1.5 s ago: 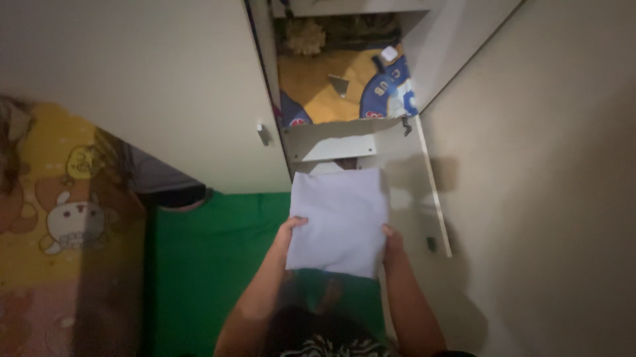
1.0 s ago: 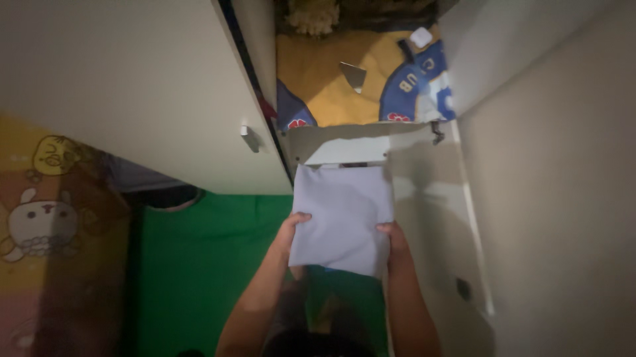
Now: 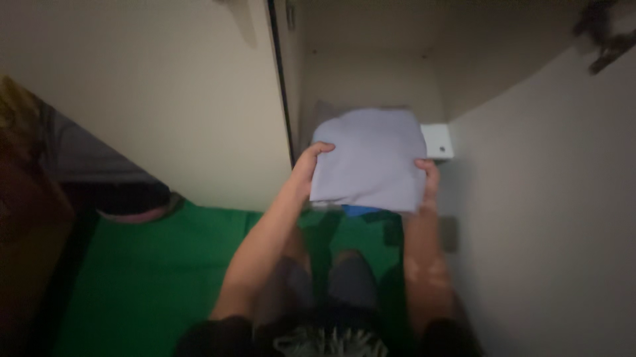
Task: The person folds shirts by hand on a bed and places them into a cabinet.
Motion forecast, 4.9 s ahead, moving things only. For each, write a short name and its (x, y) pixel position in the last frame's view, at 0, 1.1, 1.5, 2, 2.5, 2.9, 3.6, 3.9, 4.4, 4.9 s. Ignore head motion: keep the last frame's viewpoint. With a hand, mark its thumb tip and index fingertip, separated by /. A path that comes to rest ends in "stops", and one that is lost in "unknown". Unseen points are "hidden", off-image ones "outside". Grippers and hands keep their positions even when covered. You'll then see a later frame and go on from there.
folded lavender shirt: (369, 161) (356, 100) (352, 79) (333, 70) (333, 70) (333, 70) (333, 70) (333, 70) (333, 70) hidden
left hand: (331, 147)/(345, 147) (345, 142)/(347, 124) (352, 140)/(347, 118) (349, 135)/(343, 110) (336, 178)/(336, 160) (335, 172)/(333, 161) (311, 191)/(305, 142) unknown
right hand: (417, 165)/(401, 150) (352, 132)/(371, 109) (351, 105)/(367, 84) (359, 123)/(369, 111) (343, 180)/(344, 161) (349, 164)/(340, 156) (351, 181)/(327, 136) unknown

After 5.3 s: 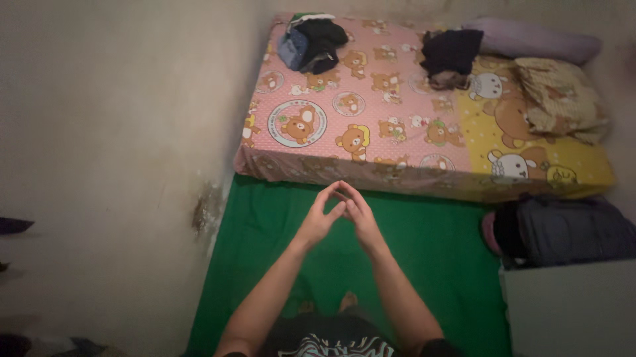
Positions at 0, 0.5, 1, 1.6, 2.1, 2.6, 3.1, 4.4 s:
green collared shirt: (306, 17) (306, 17) (306, 17) (306, 17) (306, 17) (306, 17) (296, 23) (353, 18)
left hand: (342, 205)/(337, 184) (352, 175)/(340, 157) (342, 111)/(340, 106) (334, 68)/(333, 66) (324, 48)/(324, 49) (300, 55)/(301, 57) (290, 91)/(290, 93) (354, 21)/(354, 15)
right hand: (351, 202)/(342, 184) (364, 173)/(365, 153) (346, 116)/(342, 108) (338, 71)/(336, 66) (327, 46)/(323, 46) (303, 52)/(306, 50) (295, 32)/(295, 28) outside

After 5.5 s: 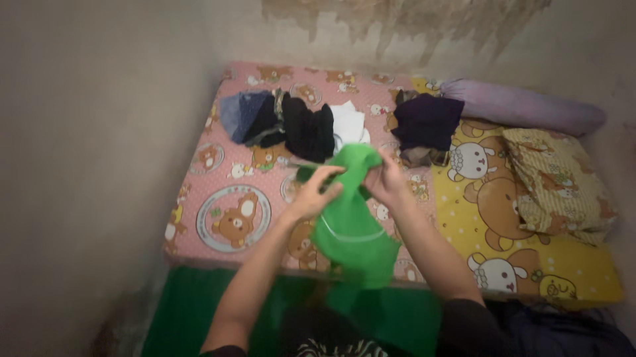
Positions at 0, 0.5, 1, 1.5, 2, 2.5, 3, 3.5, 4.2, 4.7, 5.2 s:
green collared shirt: (355, 216) (372, 236) (425, 215) (481, 198) (471, 183) (473, 210) (451, 273) (440, 260) (458, 169) (461, 218) (400, 219)
left hand: (341, 188)/(340, 169) (354, 195)/(352, 171) (421, 189)/(412, 162) (435, 155)/(449, 154) (420, 175)/(411, 147) (411, 195)/(402, 181) (357, 223)/(364, 215) (364, 193)/(361, 191) (382, 153)/(375, 149) (364, 175)/(364, 167) (334, 172)/(333, 168)
right hand: (378, 147)/(360, 147) (385, 239)/(389, 203) (475, 197)/(456, 194) (514, 192)/(514, 158) (534, 159)/(533, 151) (544, 189)/(545, 179) (559, 255)/(561, 242) (549, 207)/(552, 207) (543, 177)/(546, 172) (570, 207)/(576, 199) (463, 182)/(463, 179)

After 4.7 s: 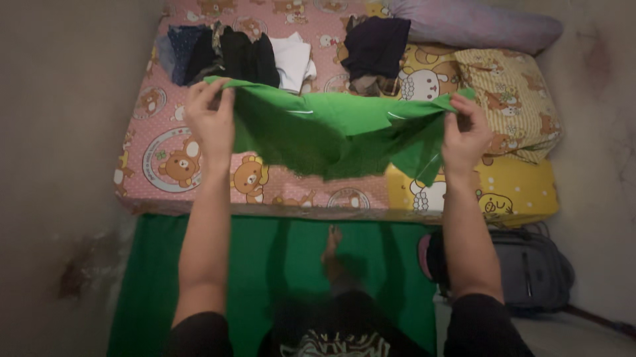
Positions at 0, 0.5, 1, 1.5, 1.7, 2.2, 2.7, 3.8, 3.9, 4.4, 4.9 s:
green collared shirt: (338, 131) (322, 146) (327, 151) (327, 151) (325, 153) (323, 143) (323, 143) (323, 147) (324, 146) (324, 146) (326, 137)
left hand: (229, 90)/(227, 81) (253, 101)/(252, 97) (281, 159)/(277, 154) (275, 204)/(267, 204) (269, 200)/(256, 193) (332, 150)/(325, 132) (334, 143)/(329, 121) (332, 143)/(328, 123) (332, 143)/(327, 123) (330, 143)/(328, 122) (359, 107)/(350, 108)
right hand: (449, 114)/(453, 104) (390, 104)/(391, 102) (373, 162)/(378, 154) (377, 205)/(387, 206) (380, 216)/(393, 213) (382, 160)/(392, 154) (386, 129)/(391, 110) (398, 137)/(396, 140) (402, 135)/(396, 135) (418, 146)/(411, 150) (394, 125)/(395, 123)

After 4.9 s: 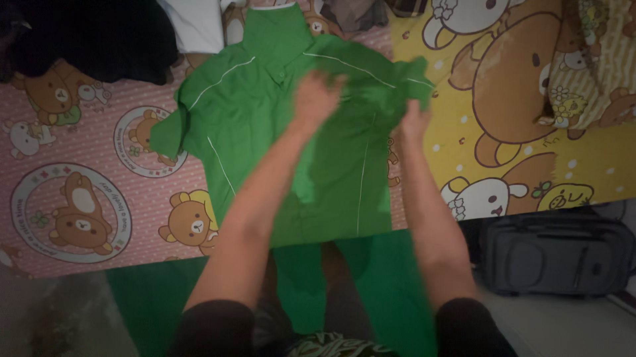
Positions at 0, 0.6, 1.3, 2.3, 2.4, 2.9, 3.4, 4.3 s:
green collared shirt: (296, 137) (283, 141) (272, 133) (252, 130) (254, 131) (303, 120) (294, 131) (293, 150)
left hand: (346, 77)/(329, 72) (333, 58)/(333, 63) (187, 120)/(176, 104) (173, 108)/(166, 87) (201, 107)/(181, 82) (295, 136)/(278, 118) (274, 221)/(261, 211) (278, 232)/(268, 220)
right hand: (412, 98)/(413, 87) (353, 196)/(369, 177) (234, 213)/(240, 203) (187, 95)/(201, 90) (208, 87)/(223, 85) (360, 100)/(360, 102) (284, 195)/(276, 201) (339, 239)/(346, 230)

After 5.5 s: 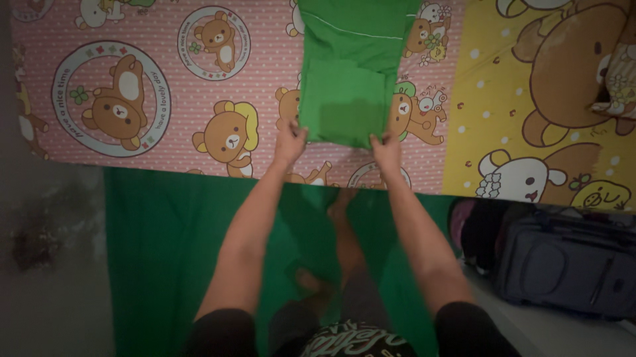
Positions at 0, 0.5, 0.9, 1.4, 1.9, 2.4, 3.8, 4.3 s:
green collared shirt: (350, 74) (339, 142) (345, 121) (351, 112) (357, 90) (353, 98) (379, 105) (359, 131)
left hand: (306, 129)/(299, 130) (297, 211)/(299, 197) (304, 103)/(300, 96) (317, 104)/(312, 106) (316, 52)/(308, 50) (324, 112)/(310, 106) (349, 91)/(354, 98) (327, 125)/(335, 126)
right hand: (373, 132)/(380, 131) (372, 228)/(369, 210) (394, 118)/(399, 111) (375, 112)/(389, 106) (395, 67)/(407, 59) (372, 134)/(363, 137) (416, 102)/(400, 103) (395, 140)/(383, 134)

